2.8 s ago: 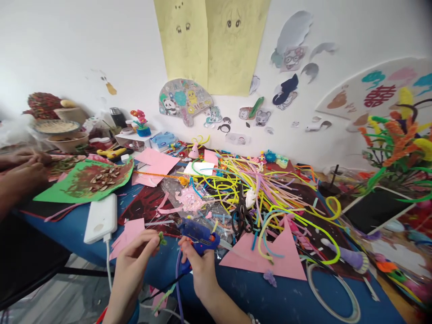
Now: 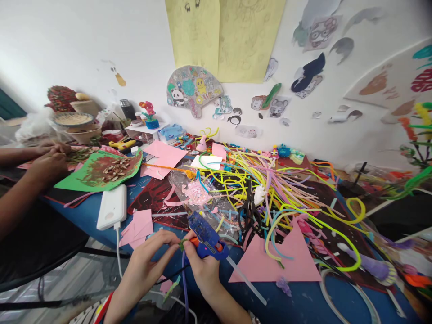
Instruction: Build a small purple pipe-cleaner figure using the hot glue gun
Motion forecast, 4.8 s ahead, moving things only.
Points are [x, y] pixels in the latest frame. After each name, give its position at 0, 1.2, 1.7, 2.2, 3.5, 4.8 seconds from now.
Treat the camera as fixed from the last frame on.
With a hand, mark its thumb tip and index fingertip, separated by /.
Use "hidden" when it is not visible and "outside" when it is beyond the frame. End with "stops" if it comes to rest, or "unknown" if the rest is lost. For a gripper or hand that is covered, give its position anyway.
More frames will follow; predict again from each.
small green pipe-cleaner piece: [181, 244] [182, 245] [157, 216] [157, 217] [145, 224] [161, 221]
blue hot glue gun: [207, 239] [205, 234] [203, 237] [196, 238] [197, 230] [180, 202]
left hand: [177, 246]/[179, 245] [182, 240]/[177, 255] [157, 218]/[158, 218] [155, 221]/[157, 221] [142, 223]/[147, 228] [161, 222]/[165, 227]
right hand: [187, 240]/[186, 241] [185, 239]/[182, 242] [189, 235]/[187, 234] [182, 241]/[178, 240] [186, 235]/[181, 242] [174, 216]/[181, 204]

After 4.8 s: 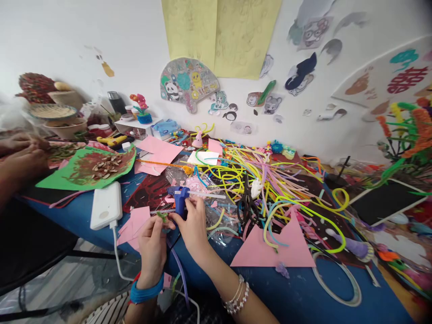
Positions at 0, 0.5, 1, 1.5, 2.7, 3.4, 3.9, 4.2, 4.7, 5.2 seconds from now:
small green pipe-cleaner piece: [162, 216] [163, 215] [180, 217] [266, 237] [241, 200] [256, 218] [266, 231] [268, 234] [270, 240] [280, 255]
small purple pipe-cleaner figure: [282, 270] [282, 270] [282, 270] [290, 267] [234, 232] [271, 242] [272, 244] [271, 244] [273, 248] [284, 265]
left hand: [162, 217]/[166, 222] [163, 216]/[165, 219] [180, 217]/[181, 219] [264, 235]/[264, 244] [246, 199]/[241, 208] [255, 217]/[255, 228] [262, 230]/[264, 236] [264, 233]/[267, 239] [269, 237]/[268, 246] [278, 251]/[281, 258]
right hand: [175, 211]/[182, 199] [196, 289]/[189, 279] [278, 271]/[280, 255] [285, 263]/[293, 258] [250, 256]/[249, 251] [270, 240]/[277, 239] [274, 241]/[277, 238] [273, 240]/[275, 237] [274, 243]/[278, 243] [285, 258]/[281, 248]

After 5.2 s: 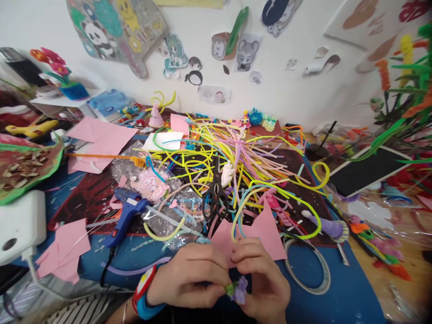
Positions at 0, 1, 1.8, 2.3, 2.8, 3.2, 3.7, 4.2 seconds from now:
small green pipe-cleaner piece: [230, 290] [232, 294] [231, 293] [227, 287] [217, 274] [216, 272] [219, 276] [223, 282]
small purple pipe-cleaner figure: [240, 290] [241, 290] [238, 290] [235, 283] [225, 277] [224, 275] stops
left hand: [226, 288]/[233, 292] [229, 293]/[240, 288] [227, 303]/[223, 286] unknown
right hand: [237, 294]/[236, 272] [251, 281]/[243, 284] [256, 298]/[243, 292] [248, 292]/[238, 290] [237, 286]/[230, 282] [236, 285]/[229, 281] [235, 283]/[226, 277] [237, 279]/[227, 278]

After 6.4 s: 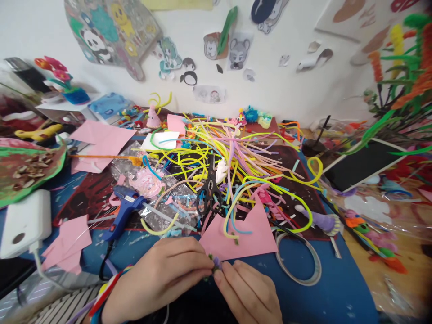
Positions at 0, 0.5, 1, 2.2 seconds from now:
small green pipe-cleaner piece: [209, 265] [219, 272] [260, 250] [243, 244]
small purple pipe-cleaner figure: [216, 265] [226, 273] [260, 258] [247, 252]
left hand: [207, 270]/[217, 270] [143, 210]/[146, 220] [166, 259]/[159, 266] [200, 236]/[199, 244]
right hand: [225, 279]/[212, 279] [239, 285]/[226, 278] [256, 261]/[258, 252] [248, 256]/[246, 247]

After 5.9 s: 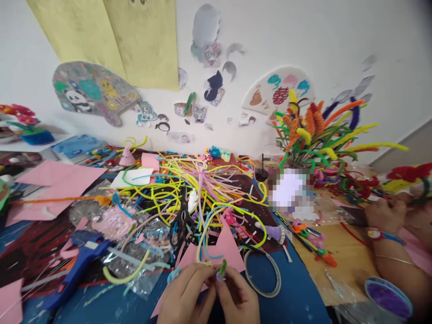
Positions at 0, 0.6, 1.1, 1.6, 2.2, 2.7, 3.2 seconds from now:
small green pipe-cleaner piece: [223, 268] [216, 269] [230, 265] [228, 267] [223, 276] [233, 269] [244, 258]
small purple pipe-cleaner figure: [220, 276] [215, 278] [229, 277] [227, 278] [223, 287] [232, 282] [241, 266]
left hand: [211, 280]/[218, 272] [207, 277]/[212, 282] unknown
right hand: [216, 277]/[209, 268] [209, 277]/[202, 266] [231, 272]/[219, 283] [228, 275]/[215, 281] [217, 286]/[209, 286] [231, 277]/[222, 284] [236, 268]/[237, 268]

